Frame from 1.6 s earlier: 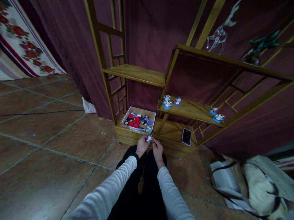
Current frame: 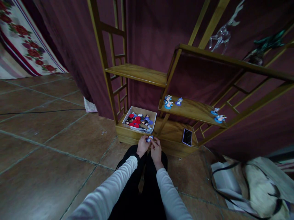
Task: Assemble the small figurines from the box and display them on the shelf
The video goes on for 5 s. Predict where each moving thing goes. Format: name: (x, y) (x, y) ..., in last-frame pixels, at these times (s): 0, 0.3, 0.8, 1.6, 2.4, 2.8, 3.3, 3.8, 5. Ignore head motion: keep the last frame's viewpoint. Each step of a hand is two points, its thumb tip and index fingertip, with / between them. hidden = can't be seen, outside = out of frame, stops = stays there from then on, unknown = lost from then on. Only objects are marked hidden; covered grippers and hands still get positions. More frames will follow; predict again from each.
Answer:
right hand: (154, 146)/(150, 139) (154, 147)/(150, 138) (154, 146)/(153, 137) (154, 142)/(153, 138) (153, 142)/(153, 141) (154, 141)/(153, 142) (156, 140)/(154, 141) (157, 139)/(155, 140) (153, 141)/(152, 140)

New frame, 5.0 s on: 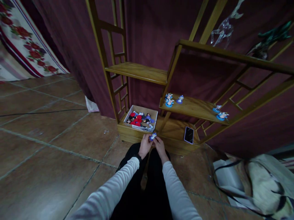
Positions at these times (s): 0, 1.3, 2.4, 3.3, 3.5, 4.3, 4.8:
small purple and white figurine: (153, 137) (155, 135) (157, 132) (150, 120) stops
left hand: (153, 141)/(153, 136) (153, 140)/(153, 135) (155, 134)/(156, 134) (150, 120)/(149, 119) (148, 119)/(147, 118) (149, 119)/(148, 118) (150, 123)/(150, 117)
right hand: (154, 139)/(153, 138) (155, 138)/(156, 134) (158, 135)/(160, 131) (152, 120)/(153, 120) (150, 119)/(151, 118) stops

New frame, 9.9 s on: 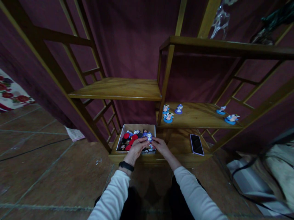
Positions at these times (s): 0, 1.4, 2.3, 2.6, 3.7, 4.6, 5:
small purple and white figurine: (149, 137) (150, 136) (150, 139) (150, 140) (150, 142) (160, 170) (158, 174)
left hand: (150, 142)/(148, 139) (151, 140)/(148, 139) (152, 142)/(149, 138) (151, 142)/(149, 139) (150, 144)/(148, 138) (163, 180)/(161, 175) (158, 184)/(159, 171)
right hand: (151, 141)/(150, 139) (151, 141)/(150, 138) (151, 140)/(152, 138) (151, 141)/(152, 139) (151, 143)/(152, 139) (166, 178)/(164, 169) (161, 178)/(160, 170)

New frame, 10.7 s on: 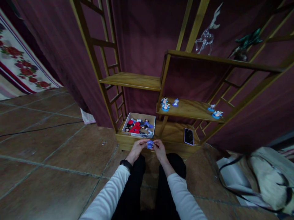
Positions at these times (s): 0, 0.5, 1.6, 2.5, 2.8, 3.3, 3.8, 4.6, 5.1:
small purple and white figurine: (150, 145) (153, 142) (155, 145) (151, 140) (151, 138) (152, 140) (152, 140) (157, 144) (157, 146)
left hand: (149, 145)/(150, 140) (154, 147)/(154, 141) (151, 149)/(155, 142) (153, 144)/(153, 143) (152, 142)/(154, 143) (152, 141)/(152, 143) (153, 145)/(154, 142) (151, 150)/(156, 141) (151, 150)/(156, 143)
right hand: (152, 144)/(154, 143) (155, 144)/(157, 143) (156, 149)/(157, 143) (155, 143)/(155, 142) (154, 142)/(154, 142) (153, 141)/(153, 144) (153, 145)/(153, 142) (154, 147)/(156, 143) (153, 147)/(155, 143)

